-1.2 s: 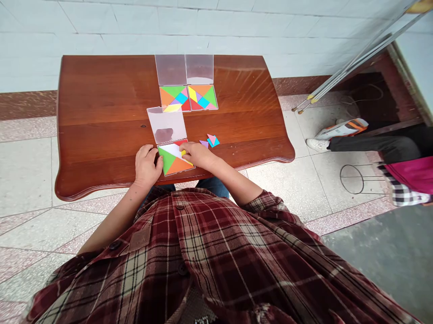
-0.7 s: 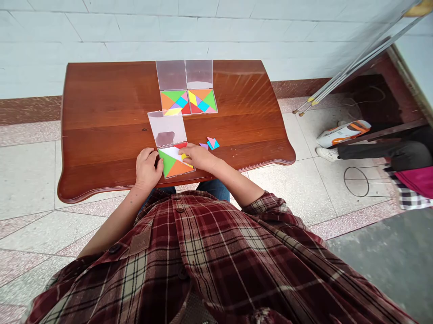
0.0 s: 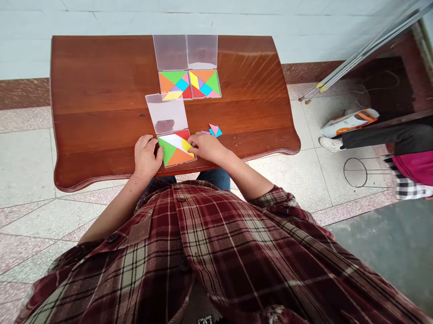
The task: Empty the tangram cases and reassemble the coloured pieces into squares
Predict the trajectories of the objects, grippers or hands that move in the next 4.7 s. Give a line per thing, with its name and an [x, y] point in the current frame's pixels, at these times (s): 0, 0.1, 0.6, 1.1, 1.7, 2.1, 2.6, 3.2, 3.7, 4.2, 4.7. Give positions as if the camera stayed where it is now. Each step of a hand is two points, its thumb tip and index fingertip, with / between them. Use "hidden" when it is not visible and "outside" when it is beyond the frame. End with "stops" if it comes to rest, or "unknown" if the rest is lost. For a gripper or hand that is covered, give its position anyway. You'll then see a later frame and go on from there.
left hand: [161, 149]/[160, 144] [161, 149]/[160, 144] [160, 149]/[160, 144] [160, 149]/[159, 144] [160, 149]/[159, 144] [160, 148]/[160, 144] [157, 148]/[159, 140] [179, 164]/[174, 149] [165, 148]/[160, 139] stops
right hand: [191, 151]/[189, 147] [190, 152]/[188, 147] [193, 146]/[185, 143] [187, 143]/[179, 144] [197, 137]/[190, 137] [189, 140]/[184, 135] [191, 145]/[186, 143] [190, 154]/[186, 147] [190, 153]/[189, 149] [190, 153]/[189, 148] [190, 147]/[185, 145]

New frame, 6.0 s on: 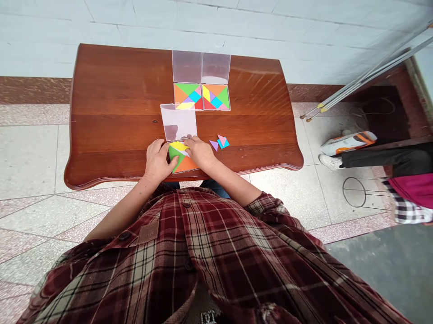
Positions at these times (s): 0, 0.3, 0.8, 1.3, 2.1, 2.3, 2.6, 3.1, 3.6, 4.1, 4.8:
yellow parallelogram piece: [179, 146] [178, 146] [175, 139] [172, 140] [176, 145] [177, 145] [176, 145] [177, 144] stops
left hand: [176, 157]/[171, 146] [177, 157]/[171, 146] [177, 157]/[172, 146] [177, 157]/[173, 146] [177, 157]/[170, 144] [177, 157]/[173, 146] [177, 157]/[175, 149] [180, 159]/[174, 146] [181, 162]/[174, 146] [178, 157]/[172, 145] [185, 165]/[185, 155]
right hand: [188, 149]/[185, 146] [186, 148]/[183, 147] [185, 149]/[182, 146] [177, 144]/[179, 142] [182, 150]/[182, 144] [182, 148]/[182, 143] [182, 149]/[182, 144] [188, 146]/[187, 143] [210, 136]/[208, 137] [230, 139]/[226, 136] [231, 141]/[226, 135]

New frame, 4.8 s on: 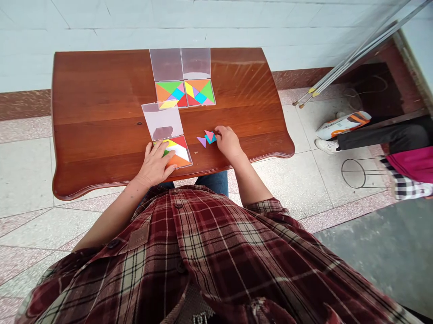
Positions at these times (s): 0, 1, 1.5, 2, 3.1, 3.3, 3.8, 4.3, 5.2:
blue square piece: [212, 140] [213, 138] [223, 143] [224, 149] [181, 152] stops
left hand: [175, 166]/[175, 156] [153, 154]/[151, 146] [155, 154]/[151, 147] [155, 154]/[152, 148] [155, 154]/[153, 151] [155, 154]/[153, 151] [155, 154]/[153, 151] [155, 154]/[153, 151] [184, 153]/[180, 148]
right hand: [219, 137]/[214, 131] [213, 143]/[214, 131] [225, 150]/[224, 136] [225, 155]/[220, 138] [202, 142]/[198, 138] [221, 136]/[217, 132] [213, 142]/[212, 140] stops

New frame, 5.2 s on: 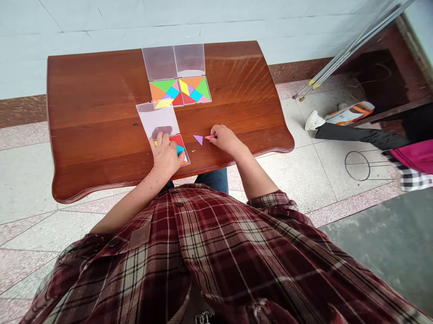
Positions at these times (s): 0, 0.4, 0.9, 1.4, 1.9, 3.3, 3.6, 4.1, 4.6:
small pink triangle piece: [210, 137] [212, 137] [190, 148] [185, 156] stops
left hand: [182, 152]/[178, 147] [160, 146]/[155, 142] [148, 153]/[146, 150] stops
right hand: [211, 140]/[211, 137] [211, 140]/[212, 137] [192, 149]/[193, 149] [186, 155]/[185, 153] [183, 156]/[183, 153] [191, 153]/[187, 152] [182, 154]/[175, 149] [187, 145]/[177, 142] [180, 152]/[171, 153]

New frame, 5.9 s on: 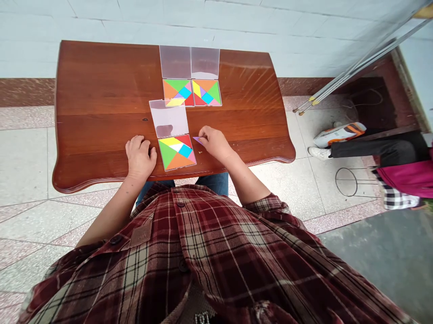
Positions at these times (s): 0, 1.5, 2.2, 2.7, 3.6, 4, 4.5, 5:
clear plastic tangram case: [173, 137] [173, 137] [173, 136] [169, 134] [136, 92] [140, 85] [143, 86] [144, 87]
small purple triangle piece: [198, 140] [144, 91] stops
left hand: [154, 150]/[153, 146] [154, 150]/[153, 146] [158, 131]/[155, 125] [151, 127]/[148, 117] [114, 83]/[115, 75] [121, 79]/[120, 69] stops
right hand: [201, 139]/[199, 140] [188, 140]/[184, 144] [209, 143]/[204, 143] [208, 143]/[203, 144] [208, 145]/[203, 146] stops

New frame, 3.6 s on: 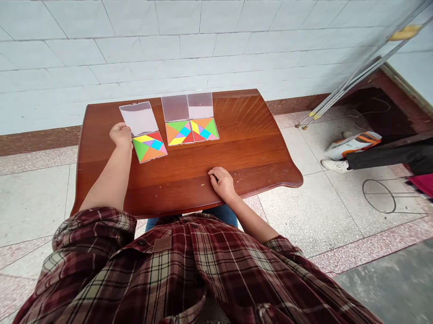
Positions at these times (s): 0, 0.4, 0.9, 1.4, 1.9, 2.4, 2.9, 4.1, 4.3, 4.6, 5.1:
clear plastic tangram case: [145, 134] [149, 128] [151, 128] [152, 129] [152, 128] [151, 126] [151, 126] [163, 122] [174, 121] stops
clear plastic tangram case: [177, 121] [177, 121] [177, 121] [177, 121] [177, 121] [177, 121] [177, 123] [186, 168] stops
left hand: [128, 130]/[128, 124] [133, 125]/[132, 118] [135, 124]/[135, 117] [134, 122]/[133, 118] [135, 121]/[134, 118] [146, 147]/[148, 146] [153, 151]/[155, 151] [160, 134]/[158, 126] [171, 134]/[168, 127] [174, 144]/[173, 130] [174, 143]/[171, 130]
right hand: [212, 175]/[207, 175] [212, 175]/[207, 177] [213, 176]/[208, 178] [212, 175]/[208, 176] [213, 175]/[208, 176] [189, 147]/[184, 143] [187, 147]/[184, 145] [199, 196]/[197, 198] stops

